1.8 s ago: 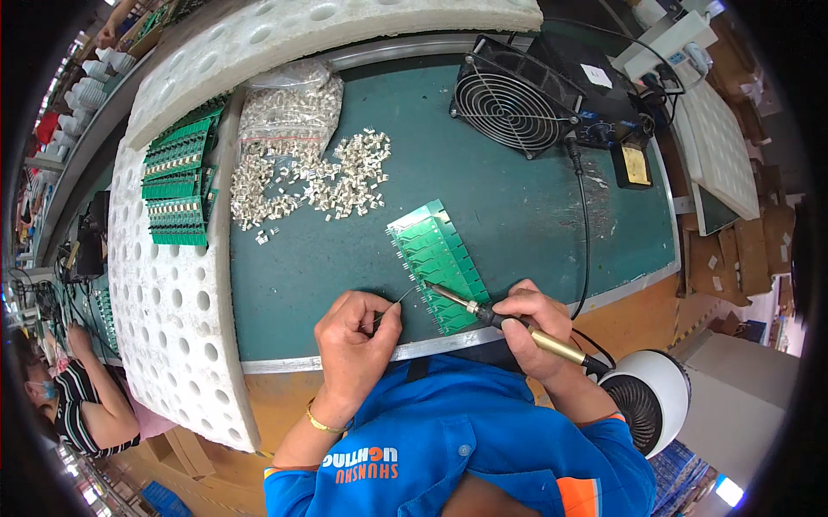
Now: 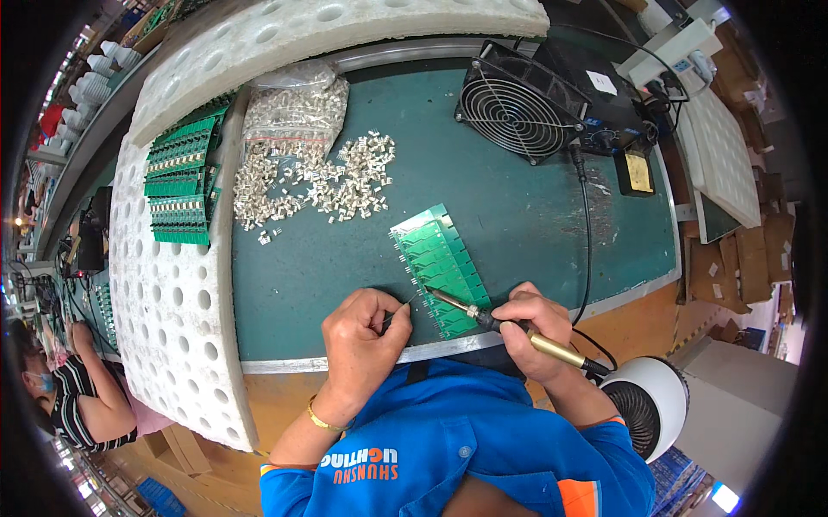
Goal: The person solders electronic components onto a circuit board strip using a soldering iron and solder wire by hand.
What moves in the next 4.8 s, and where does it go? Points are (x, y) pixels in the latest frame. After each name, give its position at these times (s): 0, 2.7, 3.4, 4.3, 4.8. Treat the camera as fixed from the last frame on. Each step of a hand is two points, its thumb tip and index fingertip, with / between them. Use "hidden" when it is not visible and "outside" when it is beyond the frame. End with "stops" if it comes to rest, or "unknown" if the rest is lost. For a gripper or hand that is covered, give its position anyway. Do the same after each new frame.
soldering iron with gold and black handle: (521, 333) (525, 330) (527, 318) (520, 350) (510, 362)
right hand: (496, 326)/(499, 313) (500, 325)/(504, 310) (504, 315)/(505, 302) (500, 340)/(504, 326) (485, 365)/(498, 341)

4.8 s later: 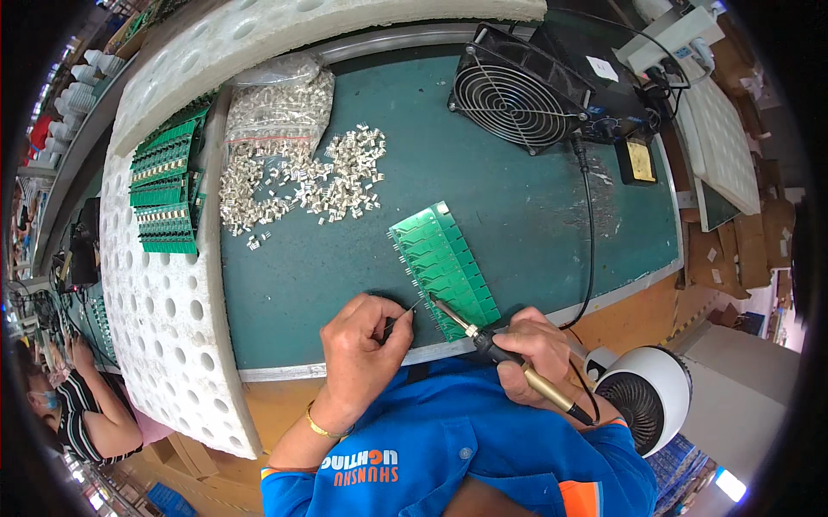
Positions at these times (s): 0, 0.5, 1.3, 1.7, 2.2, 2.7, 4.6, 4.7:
soldering iron with gold and black handle: (514, 363) (519, 365) (531, 345) (529, 343) (528, 349) (526, 354) (518, 369) (516, 370)
right hand: (487, 367)/(500, 341) (495, 369)/(507, 342) (507, 333)/(512, 324) (503, 332)/(509, 322) (501, 338)/(508, 327) (501, 343)/(507, 333) (497, 361)/(505, 346) (493, 366)/(501, 349)

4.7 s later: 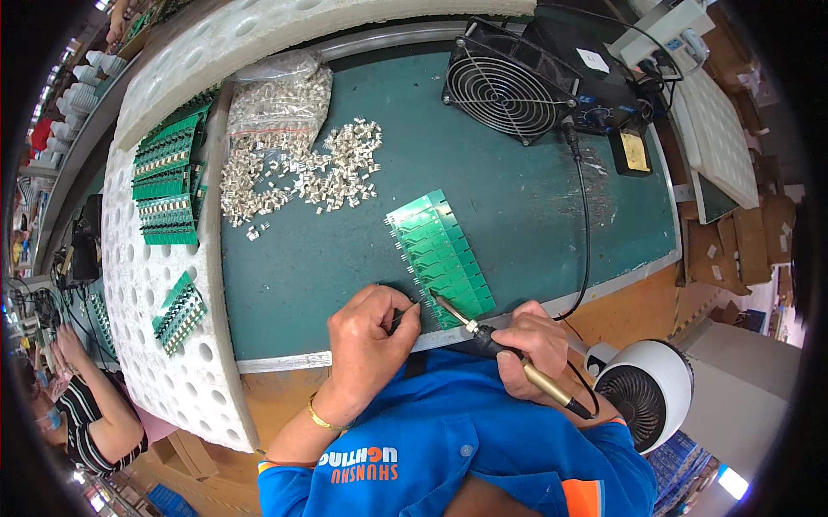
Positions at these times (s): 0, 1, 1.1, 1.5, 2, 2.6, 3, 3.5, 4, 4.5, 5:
soldering iron with gold and black handle: (514, 358) (516, 362) (516, 358) (530, 321) (530, 289) (532, 327) (513, 360) (501, 375) (511, 372) (527, 359) (530, 344)
right hand: (490, 354)/(499, 337) (492, 363)/(502, 340) (494, 356)/(503, 335) (507, 317)/(509, 304) (509, 293)/(505, 282) (517, 319)/(512, 308) (488, 370)/(498, 339) (466, 385)/(486, 351) (480, 385)/(497, 350) (503, 352)/(509, 337) (505, 334)/(511, 325)

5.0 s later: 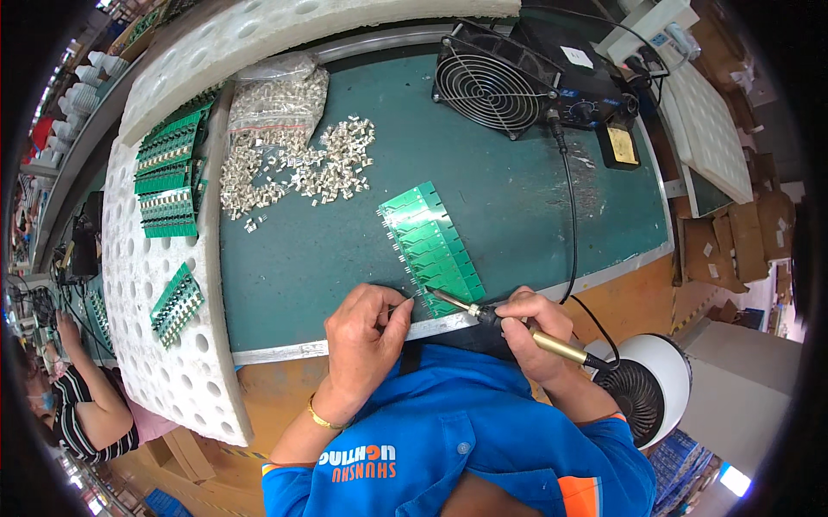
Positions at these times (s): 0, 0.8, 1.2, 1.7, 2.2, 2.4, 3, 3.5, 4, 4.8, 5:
soldering iron with gold and black handle: (521, 332) (518, 333) (517, 337) (516, 339) (516, 346) (515, 349) (510, 354) (504, 359) stops
right hand: (496, 322)/(502, 313) (492, 323)/(499, 313) (490, 327)/(497, 317) (489, 328)/(497, 319) (491, 333)/(499, 325) (491, 338)/(498, 330) (486, 345)/(496, 334) (477, 369)/(492, 338) (472, 378)/(488, 342) (480, 372)/(491, 338) (476, 372)/(489, 339)

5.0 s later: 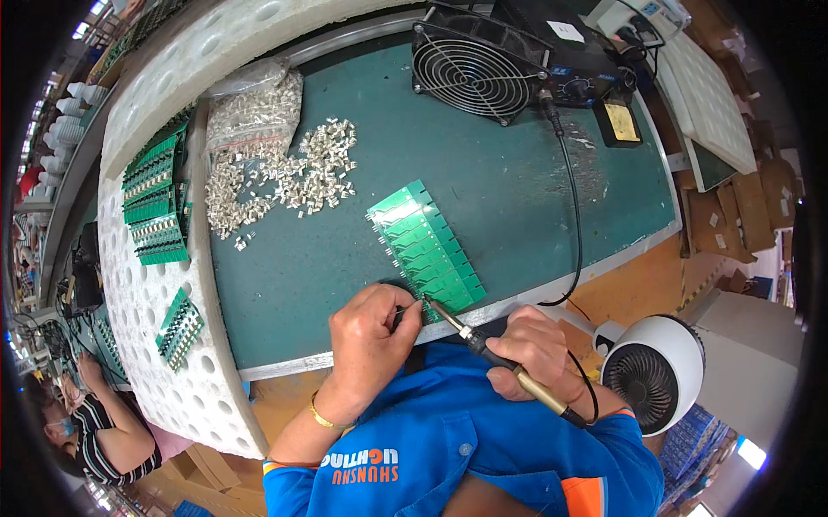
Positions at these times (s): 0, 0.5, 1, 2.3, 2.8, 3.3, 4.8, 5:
soldering iron with gold and black handle: (506, 364) (505, 369) (522, 347) (527, 342) (528, 329) (526, 330) (529, 337) (531, 339)
thin solder wire: (420, 301) (407, 290) (388, 300) (387, 315) (405, 304) (409, 303) stops
left hand: (414, 304)/(408, 306) (403, 293)/(394, 302) (388, 303)/(374, 313) (385, 319)/(380, 318) (398, 307)/(395, 309) (404, 304)/(400, 305) (404, 309)/(402, 309) (406, 312)/(403, 312)
right hand: (481, 377)/(493, 342) (477, 380)/(490, 346) (498, 337)/(505, 325) (507, 330)/(511, 324) (503, 318)/(508, 309) (501, 318)/(507, 309) (505, 326)/(511, 318) (507, 327)/(513, 320)

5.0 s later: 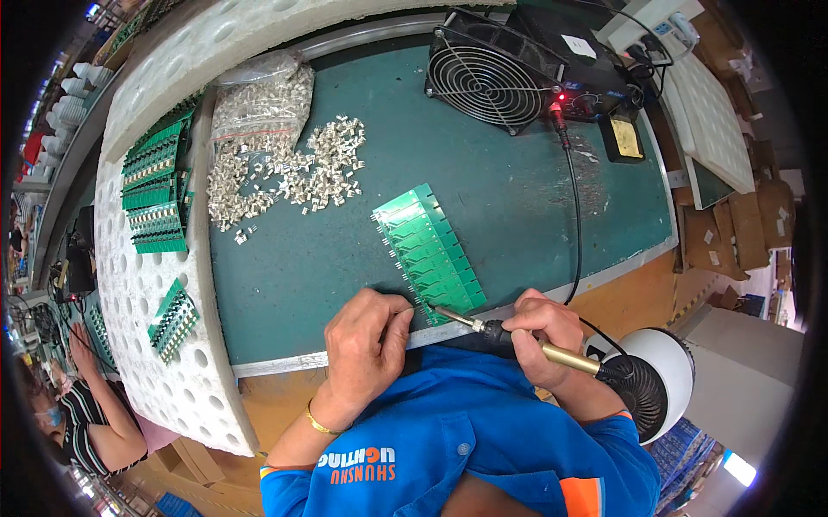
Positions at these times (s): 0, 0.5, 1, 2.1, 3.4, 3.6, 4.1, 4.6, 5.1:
soldering iron with gold and black handle: (528, 345) (528, 342) (525, 343) (525, 349) (528, 341) (527, 348) (525, 353) (522, 363) (517, 373)
right hand: (505, 333)/(511, 326) (505, 330)/(510, 322) (501, 332)/(507, 323) (505, 338)/(509, 332) (506, 331)/(511, 323) (504, 335)/(509, 327) (501, 341)/(508, 335) (501, 351)/(507, 344) (497, 364)/(503, 354)

